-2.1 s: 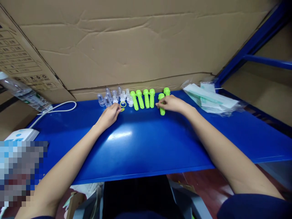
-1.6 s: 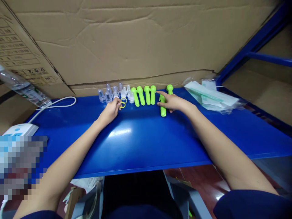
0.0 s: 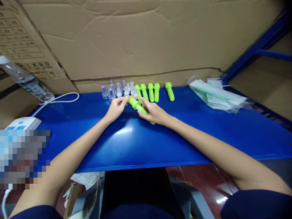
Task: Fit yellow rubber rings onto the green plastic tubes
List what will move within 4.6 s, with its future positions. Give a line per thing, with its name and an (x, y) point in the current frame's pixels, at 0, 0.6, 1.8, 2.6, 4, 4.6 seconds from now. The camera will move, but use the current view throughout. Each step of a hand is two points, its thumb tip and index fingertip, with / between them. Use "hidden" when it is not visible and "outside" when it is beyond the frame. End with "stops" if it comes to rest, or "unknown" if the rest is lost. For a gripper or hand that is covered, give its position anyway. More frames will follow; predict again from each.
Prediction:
yellow rubber ring: (130, 99) (135, 96) hidden hidden hidden (139, 96)
left hand: (131, 97)/(133, 98) (137, 105)/(138, 95) (137, 106)/(137, 96) (140, 114)/(138, 95) (141, 117)/(141, 93) (142, 123)/(141, 96)
right hand: (139, 112)/(134, 99) (139, 111)/(136, 93) (137, 112)/(137, 98) (138, 111)/(140, 99) (137, 108)/(141, 94) (137, 108)/(142, 97)

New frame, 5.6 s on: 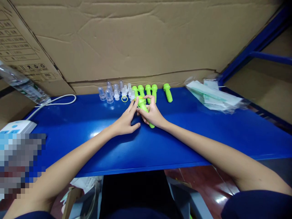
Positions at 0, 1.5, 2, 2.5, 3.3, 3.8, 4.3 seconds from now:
yellow rubber ring: (140, 98) hidden (136, 102) (135, 104) stops
left hand: (139, 125)/(140, 97) (137, 109)/(135, 100) (135, 107)/(133, 103) (134, 106)/(132, 104) (135, 108)/(135, 106) (135, 108)/(135, 106) (137, 110)/(136, 107)
right hand: (135, 110)/(142, 101) (135, 109)/(142, 97) (135, 113)/(138, 102) stops

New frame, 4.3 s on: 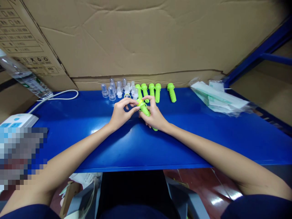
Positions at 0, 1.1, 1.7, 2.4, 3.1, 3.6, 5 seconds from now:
left hand: (140, 108)/(139, 105) (140, 107)/(141, 104) (138, 105)/(137, 99) (138, 106)/(136, 103) (139, 106)/(137, 105) (139, 106)/(138, 103) (137, 105)/(136, 101)
right hand: (138, 113)/(142, 102) (139, 113)/(142, 103) (139, 105)/(140, 103) (138, 107)/(142, 103) (137, 110)/(143, 105) (136, 110)/(143, 104) (138, 106)/(138, 104)

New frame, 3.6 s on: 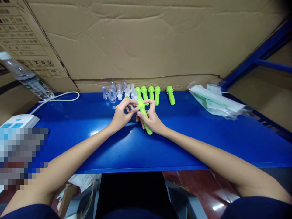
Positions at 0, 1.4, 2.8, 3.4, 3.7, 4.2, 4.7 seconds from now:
right hand: (137, 112)/(142, 107) (138, 108)/(138, 106) (134, 115)/(137, 107) (137, 111)/(142, 103) (136, 114)/(144, 104) (136, 113)/(146, 103) (138, 109)/(143, 101)

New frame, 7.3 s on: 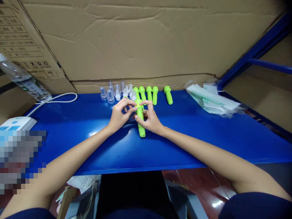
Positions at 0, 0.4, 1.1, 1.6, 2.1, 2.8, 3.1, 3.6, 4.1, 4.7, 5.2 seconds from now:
green plastic tube: (141, 119) (140, 119) (140, 113) (142, 116) (143, 116) (142, 114) (144, 112) (144, 115) (141, 109) (136, 105) (136, 104)
yellow rubber ring: (139, 106) (139, 106) (137, 101) (139, 104) (139, 104) (139, 103) (140, 103) (141, 104) (138, 106) (125, 98) (125, 98)
left hand: (138, 108)/(137, 107) (137, 108)/(136, 106) (134, 106)/(133, 102) (137, 106)/(135, 105) (136, 107)/(135, 105) (135, 107)/(134, 104) (136, 107)/(135, 105) (136, 107)/(137, 105) (134, 104)/(136, 98) (121, 94)/(124, 96) (123, 94)/(123, 95)
right hand: (133, 118)/(139, 106) (133, 118)/(140, 106) (137, 110)/(137, 100) (134, 114)/(135, 110) (134, 114)/(137, 101) (136, 111)/(140, 100) (137, 109)/(137, 100) (138, 108)/(135, 107) (138, 109)/(133, 101) (137, 110)/(138, 100) (138, 110)/(137, 102)

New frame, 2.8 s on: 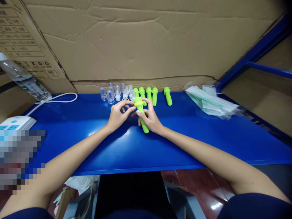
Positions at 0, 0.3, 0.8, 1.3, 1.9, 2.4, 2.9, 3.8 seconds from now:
green plastic tube: (142, 115) (143, 113) (144, 115) (141, 110) (136, 105) (136, 105) (135, 106) (167, 90)
yellow rubber ring: (139, 103) (140, 103) (141, 105) (138, 106) (125, 99) (125, 98) (125, 98) (163, 83)
left hand: (135, 108)/(134, 105) (136, 108)/(135, 105) (136, 108)/(137, 106) (134, 105)/(136, 99) (122, 95)/(124, 97) stops
right hand: (136, 112)/(140, 101) (137, 110)/(137, 100) (138, 108)/(135, 108) (137, 110)/(133, 102) (136, 110)/(138, 100) (138, 111)/(137, 103) (137, 114)/(136, 105) (165, 92)/(168, 91)

